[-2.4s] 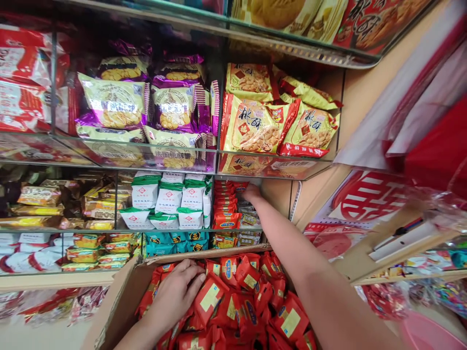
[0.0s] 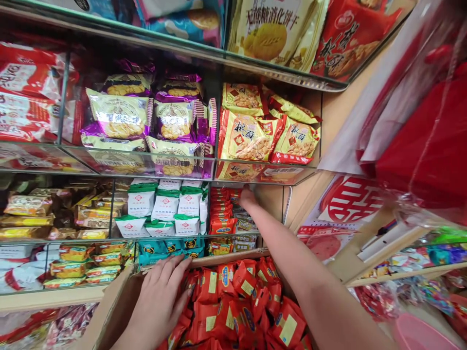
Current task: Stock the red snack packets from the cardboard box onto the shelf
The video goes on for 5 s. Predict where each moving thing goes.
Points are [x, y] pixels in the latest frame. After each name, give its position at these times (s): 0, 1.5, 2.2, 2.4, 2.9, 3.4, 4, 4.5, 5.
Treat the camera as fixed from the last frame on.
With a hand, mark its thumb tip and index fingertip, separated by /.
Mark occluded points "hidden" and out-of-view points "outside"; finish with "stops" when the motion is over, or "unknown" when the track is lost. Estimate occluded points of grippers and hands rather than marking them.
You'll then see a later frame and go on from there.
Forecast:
red snack packet: hidden [241, 279] [221, 283] [213, 289] [219, 303] [203, 319] [210, 315] [239, 203] [236, 200]
left hand: [186, 285]/[192, 261] [189, 289]/[193, 264] [215, 285]/[214, 264] [213, 291]/[201, 269] [209, 298]/[208, 286] [207, 297]/[208, 293] [201, 290]/[200, 305] [173, 266]/[175, 264] [174, 265]/[176, 263]
right hand: [238, 199]/[241, 190] [239, 289]/[240, 271] [233, 307]/[235, 259] [231, 283]/[227, 287] [235, 280]/[229, 290] [208, 337]/[214, 294] [217, 326]/[212, 301] [245, 205]/[240, 199] [241, 202]/[243, 192]

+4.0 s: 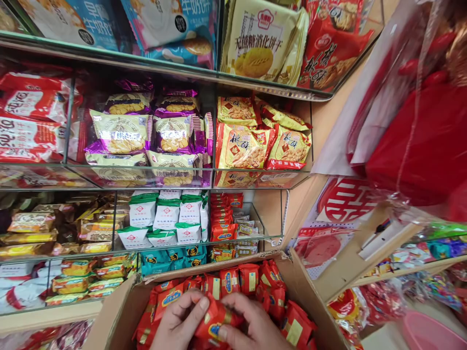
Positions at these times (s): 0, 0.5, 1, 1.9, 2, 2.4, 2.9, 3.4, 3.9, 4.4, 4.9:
red snack packet: [216, 324] [240, 209] [237, 206] [236, 202] [237, 203] [238, 208] stops
red snack packet: hidden hidden hidden hidden hidden hidden [266, 311] [224, 274] [224, 280] [210, 295] [222, 300]
left hand: [207, 298]/[206, 313] [177, 275]/[179, 273] [179, 274]/[180, 272] [182, 278]/[184, 269] [183, 277]/[184, 269] [183, 277]/[182, 270] [182, 281]/[182, 271] [223, 279]/[222, 264] [207, 284]/[215, 289] [212, 295]/[211, 269] [217, 310]/[214, 283]
right hand: [223, 334]/[218, 309] [246, 210]/[241, 204] [242, 208]/[244, 197] [237, 211]/[242, 197] [238, 211]/[243, 197] [248, 236]/[241, 233] [276, 311]/[255, 312] [240, 267]/[232, 273] [240, 280]/[233, 286] [232, 296]/[228, 282] [228, 304]/[224, 282]

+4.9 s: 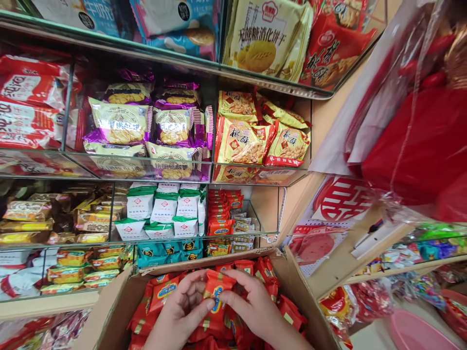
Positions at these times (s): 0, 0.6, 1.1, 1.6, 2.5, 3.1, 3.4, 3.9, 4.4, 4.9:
red snack packet: [217, 292] [239, 206] [234, 201] [236, 202] [238, 206] [238, 206] [238, 206] [238, 206] hidden hidden
red snack packet: hidden hidden hidden hidden [225, 319] [219, 299] [224, 287] [210, 316] [248, 215] [237, 207]
left hand: [212, 301]/[209, 275] [202, 288]/[203, 277] unknown
right hand: [222, 296]/[219, 274] [243, 208]/[244, 206] [234, 212]/[241, 199] [234, 214]/[243, 198] [235, 341]/[222, 310] [226, 266]/[230, 282] [236, 262]/[240, 280] [215, 324]/[217, 305] [250, 224]/[247, 210] [237, 212]/[242, 197]

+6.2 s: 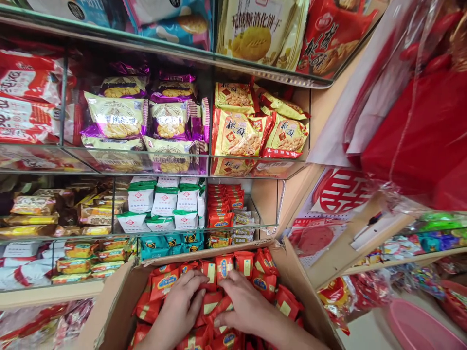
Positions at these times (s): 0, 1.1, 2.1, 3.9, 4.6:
red snack packet: [221, 311] [214, 279] [254, 212] hidden hidden
left hand: [205, 289]/[213, 283] [208, 281]/[205, 263] [206, 284]/[208, 274] [206, 294]/[214, 291] [206, 292]/[213, 292]
right hand: [215, 327]/[217, 294] [230, 292]/[225, 277] [260, 211]/[258, 207] unknown

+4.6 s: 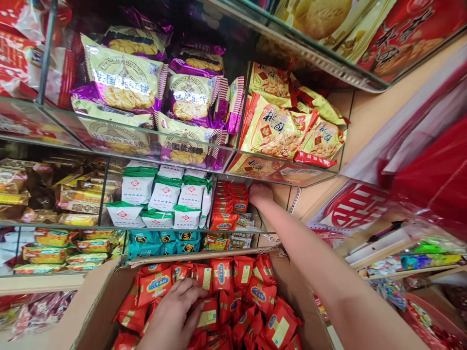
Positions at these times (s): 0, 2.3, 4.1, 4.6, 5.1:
right hand: [249, 191]/[251, 190] [242, 180]/[237, 184] [246, 180]/[238, 185] unknown

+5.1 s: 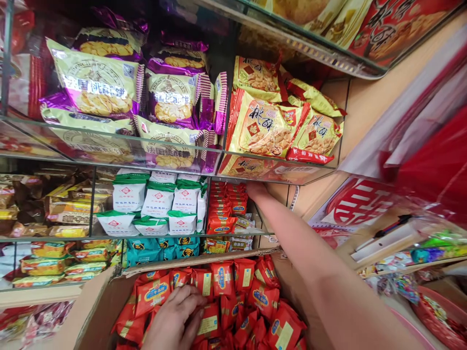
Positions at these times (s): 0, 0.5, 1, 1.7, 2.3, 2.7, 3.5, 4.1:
red snack packet: hidden hidden [234, 314] [232, 328] [218, 310] [218, 312] [244, 234] [255, 200]
left hand: [202, 308]/[210, 308] [201, 309]/[210, 308] [204, 309]/[211, 305] [230, 313]/[229, 283] [214, 305]/[210, 273] [214, 311]/[210, 270] [207, 333]/[209, 324] unknown

